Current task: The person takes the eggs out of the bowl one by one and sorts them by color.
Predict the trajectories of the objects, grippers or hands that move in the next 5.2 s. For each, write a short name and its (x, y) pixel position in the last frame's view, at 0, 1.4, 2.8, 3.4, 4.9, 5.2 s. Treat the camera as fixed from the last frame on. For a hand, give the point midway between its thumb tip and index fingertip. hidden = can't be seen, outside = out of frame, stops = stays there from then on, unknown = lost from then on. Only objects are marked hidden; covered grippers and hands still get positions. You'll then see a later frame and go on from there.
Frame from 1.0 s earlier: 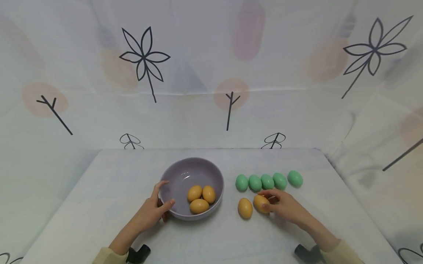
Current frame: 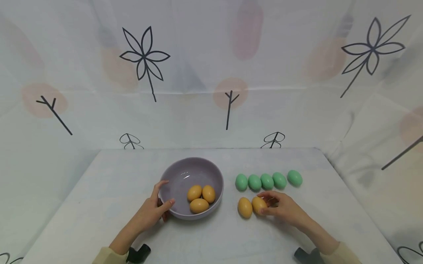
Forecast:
right hand: (264, 205) (264, 206) (238, 180) (213, 182) (196, 191) (198, 194)

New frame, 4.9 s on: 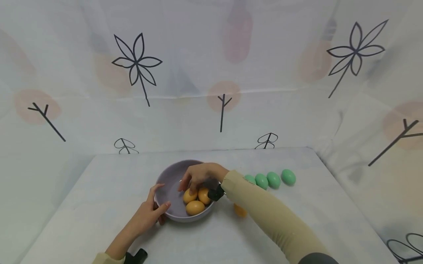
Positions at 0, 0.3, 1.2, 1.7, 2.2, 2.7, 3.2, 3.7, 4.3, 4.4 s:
yellow egg: (190, 196) (190, 196) (191, 190) (199, 183) (220, 177) (246, 178) (266, 187) (273, 195) (272, 204) (272, 204)
right hand: (191, 193) (193, 196) (194, 190) (203, 183) (224, 177) (251, 177) (269, 185) (278, 197) (277, 205) (277, 205)

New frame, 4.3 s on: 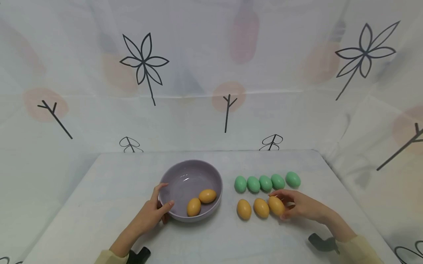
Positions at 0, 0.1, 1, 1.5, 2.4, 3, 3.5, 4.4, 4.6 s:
right hand: (282, 208) (281, 207) (280, 206) (280, 205) (264, 185) (231, 176) (208, 181) (208, 196) (208, 198)

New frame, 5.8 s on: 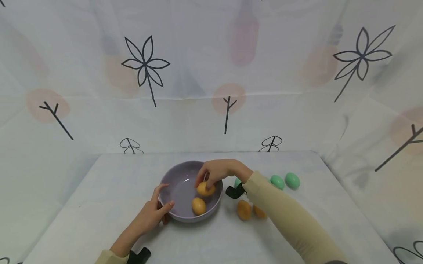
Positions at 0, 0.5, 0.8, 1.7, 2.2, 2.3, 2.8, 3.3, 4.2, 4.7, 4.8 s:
yellow egg: (206, 188) (212, 180) (221, 178) (263, 186) (284, 197) (286, 199) (287, 202) stops
right hand: (208, 189) (215, 179) (225, 177) (267, 184) (289, 194) (291, 196) (292, 199) (293, 203) (293, 202) (292, 187) (287, 185)

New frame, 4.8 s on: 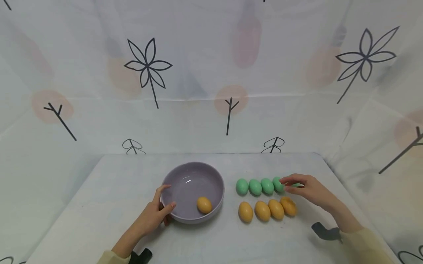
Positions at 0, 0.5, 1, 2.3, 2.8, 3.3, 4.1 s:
yellow egg: (204, 205) (204, 205) (204, 205) (204, 205) (204, 205) (203, 198) (214, 189)
right hand: (289, 186) (257, 186) (228, 183) (206, 204) (207, 206) (206, 200) (217, 189)

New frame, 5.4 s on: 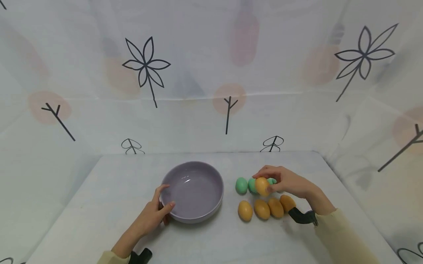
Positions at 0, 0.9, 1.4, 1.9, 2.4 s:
yellow egg: (263, 186) (296, 190) (303, 197) (302, 204) (301, 204)
right hand: (266, 185) (303, 188) (309, 195) (307, 201) (306, 201)

